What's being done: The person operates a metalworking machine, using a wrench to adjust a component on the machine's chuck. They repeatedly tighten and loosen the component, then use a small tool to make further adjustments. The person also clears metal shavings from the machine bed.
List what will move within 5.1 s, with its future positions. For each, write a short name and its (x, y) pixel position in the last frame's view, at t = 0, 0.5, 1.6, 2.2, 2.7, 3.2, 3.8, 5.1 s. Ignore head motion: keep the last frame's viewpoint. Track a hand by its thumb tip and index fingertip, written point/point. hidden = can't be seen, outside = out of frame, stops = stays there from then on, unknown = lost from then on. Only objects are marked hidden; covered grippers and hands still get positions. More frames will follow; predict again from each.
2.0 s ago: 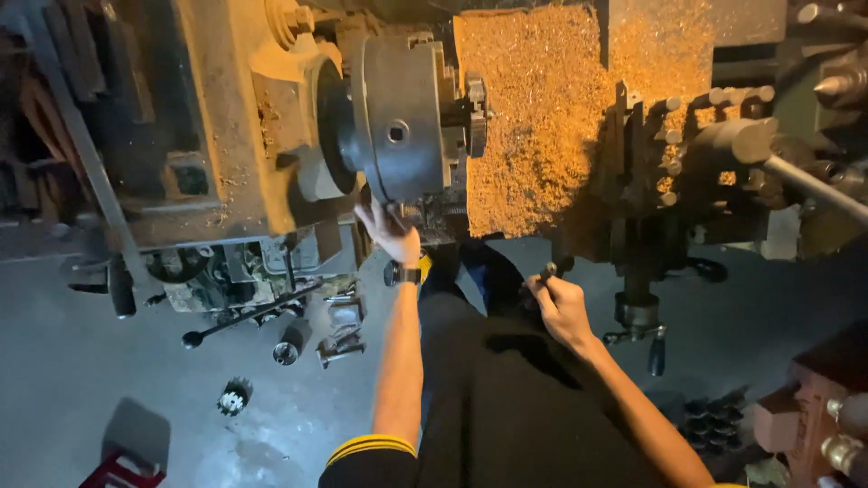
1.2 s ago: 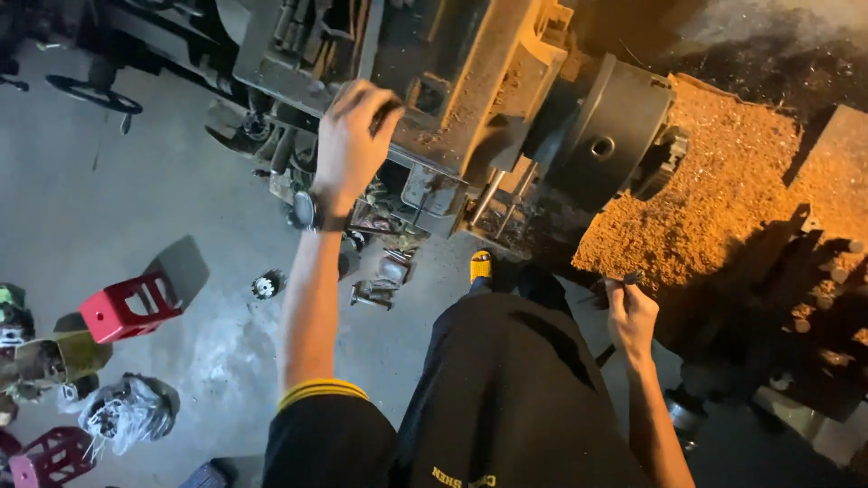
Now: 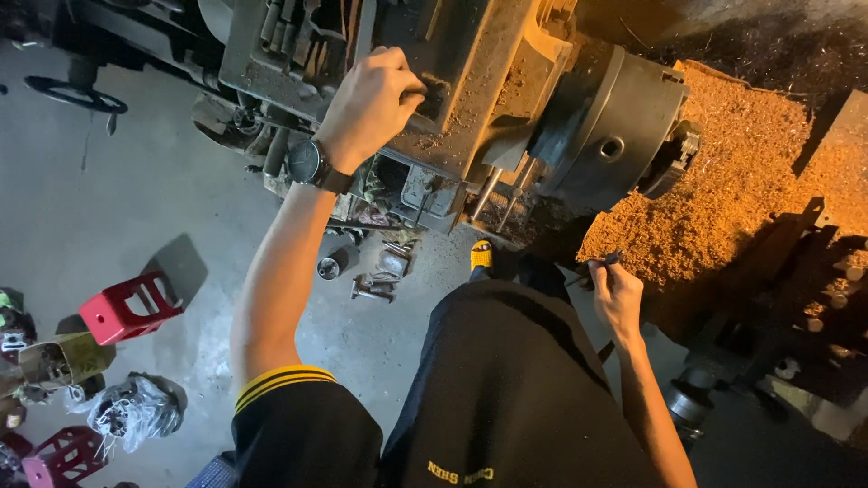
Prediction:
dark T-handle wrench and small tool: (605, 263) (603, 265) (605, 269) (599, 256) (668, 273) (657, 293) (643, 283) (735, 241)
tiny metal screw: hidden hidden (415, 101) (540, 236) (596, 262) (608, 271) (606, 277) hidden
left hand: (422, 97)/(422, 88) (408, 74)/(405, 69) (413, 111)/(409, 103) (535, 241)/(539, 218) (596, 258)/(599, 254) (605, 267)/(603, 262) (599, 276)/(600, 277) (667, 196)/(668, 202)
right hand: (599, 266)/(590, 265) (600, 270)/(601, 285) (602, 275)/(604, 291) (570, 253)/(570, 254) (641, 263)/(631, 269) (621, 283)/(617, 281) (609, 277)/(606, 279) (714, 226)/(706, 222)

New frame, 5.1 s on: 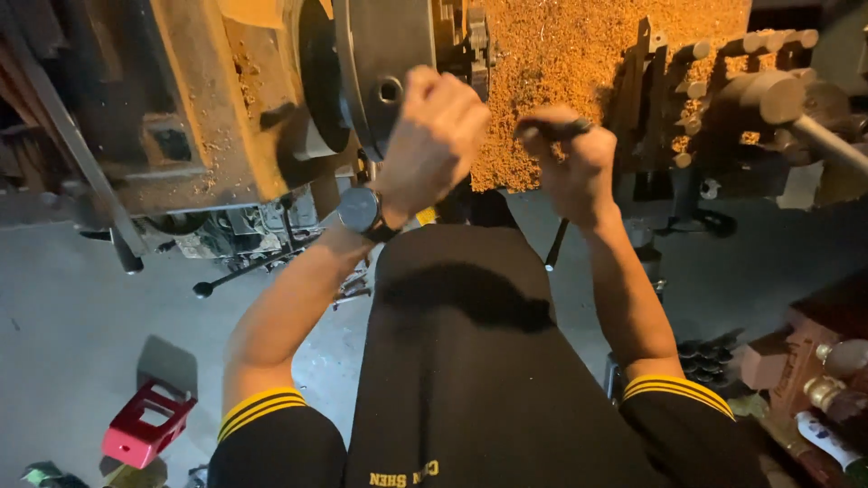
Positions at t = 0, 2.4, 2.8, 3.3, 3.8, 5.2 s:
round steel lathe chuck: (387, 65) (387, 65) (395, 67) (392, 67) (402, 53) (402, 53)
dark T-handle wrench and small tool: (556, 130) (509, 22) (578, 160) (548, 236) (509, 210) (492, 180)
left hand: (476, 113)/(480, 119) (455, 36)/(461, 46) outside (349, 54)/(348, 65) (396, 156)/(375, 139) (116, 154)/(100, 149)
right hand: (530, 123)/(521, 124) outside/(521, 26) (558, 169)/(542, 182) (538, 240)/(531, 248) (497, 214)/(493, 224) (489, 187)/(509, 206)

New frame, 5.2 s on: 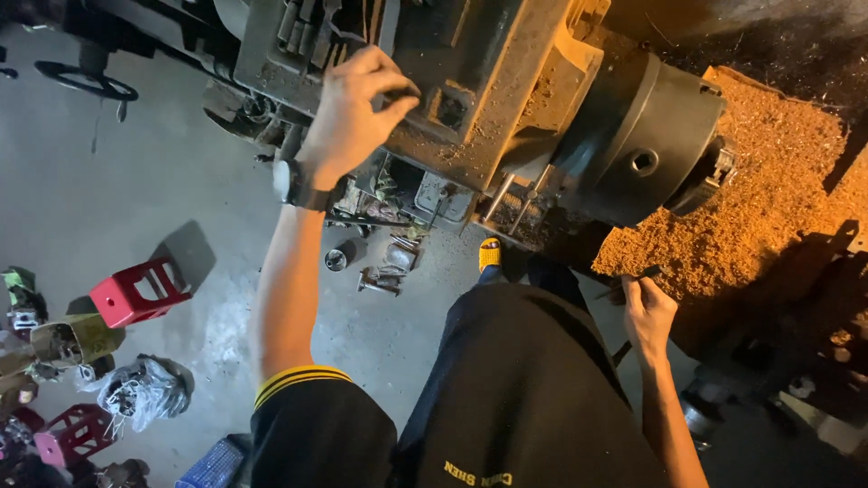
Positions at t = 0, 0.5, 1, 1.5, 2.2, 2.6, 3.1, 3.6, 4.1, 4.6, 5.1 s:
dark T-handle wrench and small tool: (640, 277) (631, 268) (630, 268) (630, 268) (626, 261) (625, 262) (627, 265) (631, 269) (625, 272) (616, 282) (619, 294)
tiny metal screw: hidden hidden hidden hidden hidden hidden hidden hidden hidden (458, 113) (570, 259)
left hand: (415, 100)/(408, 91) (441, 108)/(457, 96) (442, 116)/(441, 104) (438, 109)/(451, 85) (443, 98)/(439, 99) (444, 101)/(441, 95) (433, 105)/(430, 94) (457, 115)/(459, 106) (441, 105)/(446, 101) (457, 113)/(462, 125) (564, 260)/(571, 253)
right hand: (632, 280)/(645, 307) (622, 272)/(629, 297) (622, 269)/(629, 296) (621, 270)/(629, 297) (612, 264)/(625, 291) (613, 265)/(625, 293) (618, 269)/(626, 295) (620, 272)/(631, 300) (611, 276)/(604, 287) (609, 286)/(619, 310) (602, 287)/(603, 281)

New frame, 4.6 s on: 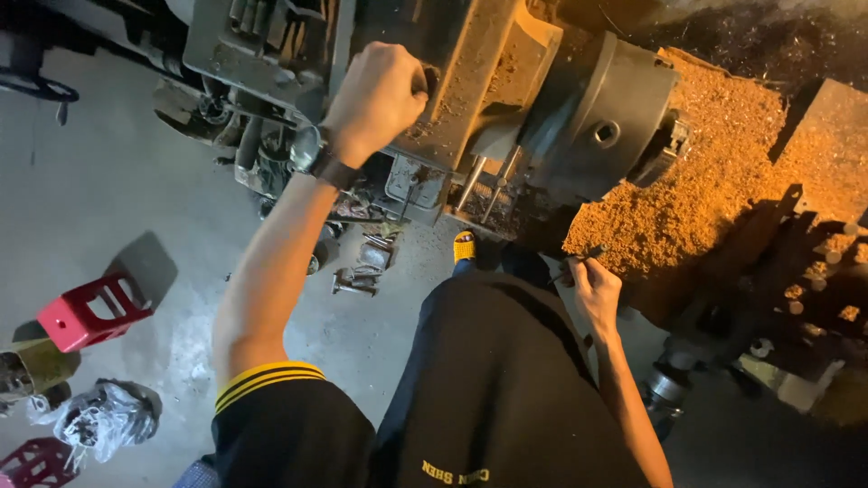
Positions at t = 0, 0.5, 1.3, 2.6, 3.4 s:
dark T-handle wrench and small tool: (586, 258) (590, 265) (658, 262) (634, 252) (784, 200)
tiny metal screw: (422, 89) (541, 228) (585, 242) (603, 252) hidden
left hand: (421, 90)/(427, 102) (535, 230)/(542, 222) (582, 233)/(587, 234) (603, 251)/(605, 252) (660, 130)/(653, 149)
right hand: (580, 262)/(591, 285) (573, 259)/(574, 253) (619, 257)/(620, 261) (604, 256)/(603, 256) (775, 197)/(758, 181)

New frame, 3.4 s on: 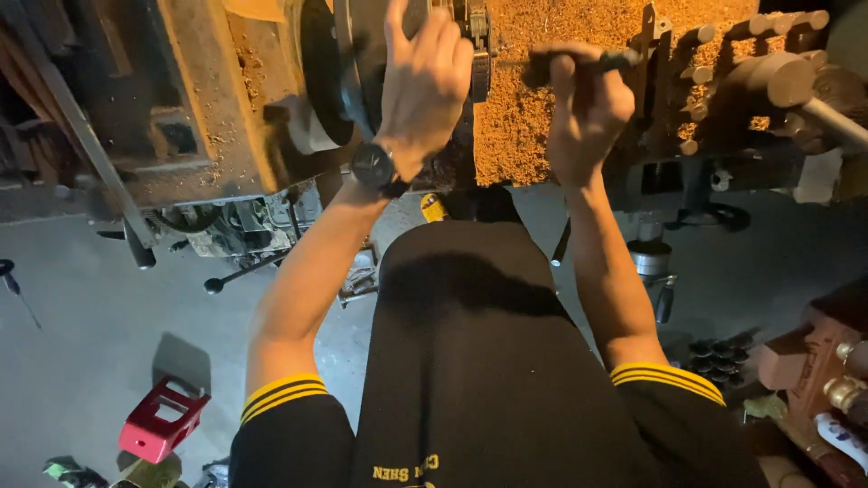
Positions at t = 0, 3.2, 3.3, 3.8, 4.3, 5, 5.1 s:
round steel lathe chuck: (377, 57) (398, 25) (407, 47) stops
dark T-handle wrench and small tool: (576, 62) hidden outside outside hidden hidden hidden
left hand: (445, 43)/(452, 64) (425, 95)/(432, 72) (371, 185)/(375, 171) (369, 283)/(371, 277) (386, 319)/(389, 322) (468, 373)/(465, 371) (468, 394)/(463, 391)

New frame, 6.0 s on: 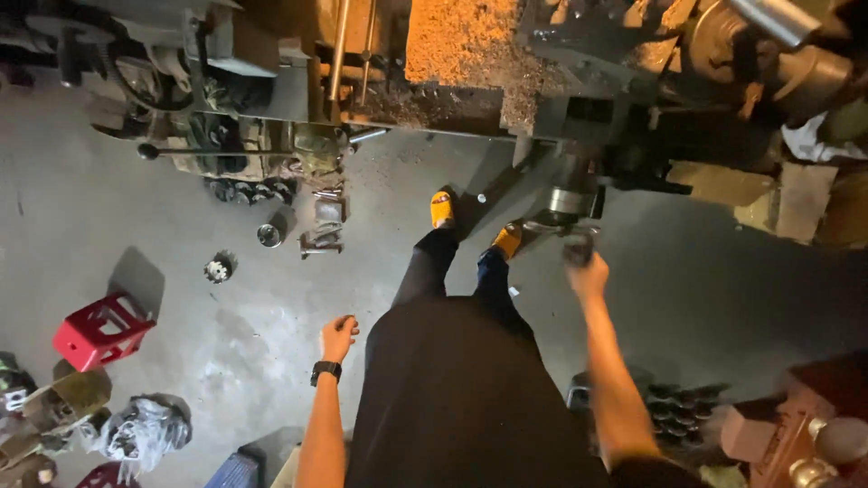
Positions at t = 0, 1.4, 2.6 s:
left hand: (355, 320)/(353, 320) (357, 315)/(355, 315) (339, 284)/(338, 286)
right hand: (551, 271)/(564, 254) (535, 267)/(537, 270) (524, 262)/(525, 260)

